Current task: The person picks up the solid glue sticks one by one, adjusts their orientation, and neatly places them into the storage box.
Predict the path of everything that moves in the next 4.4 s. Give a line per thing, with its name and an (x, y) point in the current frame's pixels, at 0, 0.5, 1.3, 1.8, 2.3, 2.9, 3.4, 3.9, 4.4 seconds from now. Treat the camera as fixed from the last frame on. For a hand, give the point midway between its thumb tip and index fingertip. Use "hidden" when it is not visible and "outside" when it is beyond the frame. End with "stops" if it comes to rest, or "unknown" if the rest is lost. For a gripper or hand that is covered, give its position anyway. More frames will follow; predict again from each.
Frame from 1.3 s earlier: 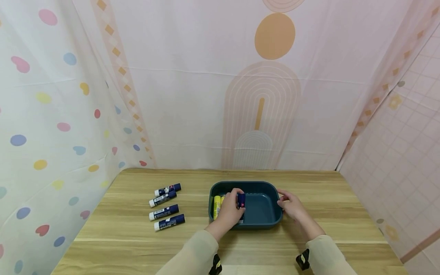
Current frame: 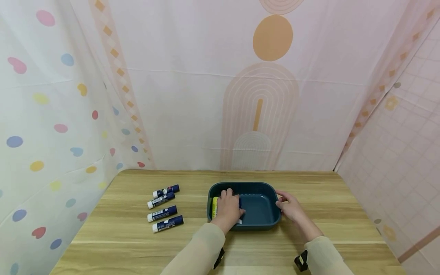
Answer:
navy glue stick with white base: (168, 224) (168, 224) (168, 224) (168, 224) (172, 223) (174, 219) (178, 216) (186, 213) (201, 201)
left hand: (232, 203) (232, 194) (193, 200) (173, 213) (168, 218) (169, 213) (175, 207) (178, 202) (189, 191)

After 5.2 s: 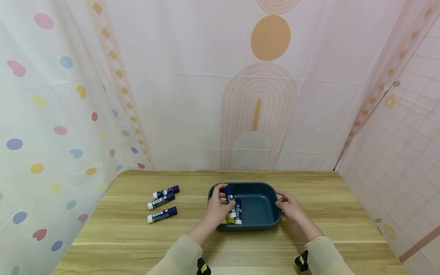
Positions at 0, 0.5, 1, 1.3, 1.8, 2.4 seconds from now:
navy glue stick with white base: (230, 202) (246, 209) (248, 210) (247, 209) stops
left hand: (221, 192) (237, 202) (241, 204) (239, 202) (237, 204) (231, 191)

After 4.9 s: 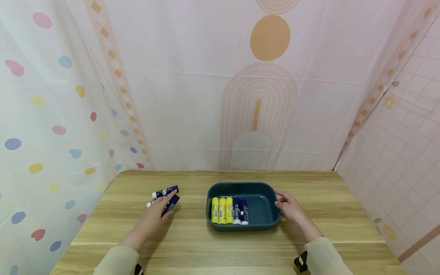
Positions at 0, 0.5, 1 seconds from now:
navy glue stick with white base: (167, 209) (178, 205) (186, 204)
left hand: (166, 200) (172, 194) (178, 194)

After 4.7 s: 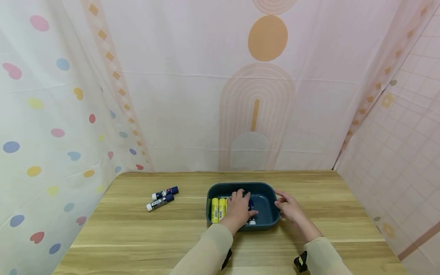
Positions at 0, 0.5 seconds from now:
left hand: (243, 201) (232, 189)

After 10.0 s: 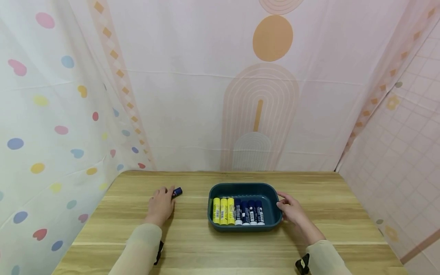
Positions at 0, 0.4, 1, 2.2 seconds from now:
navy glue stick with white base: (171, 195) (173, 197) (178, 197) (215, 192)
left hand: (166, 191) (166, 191) (172, 187) (206, 183)

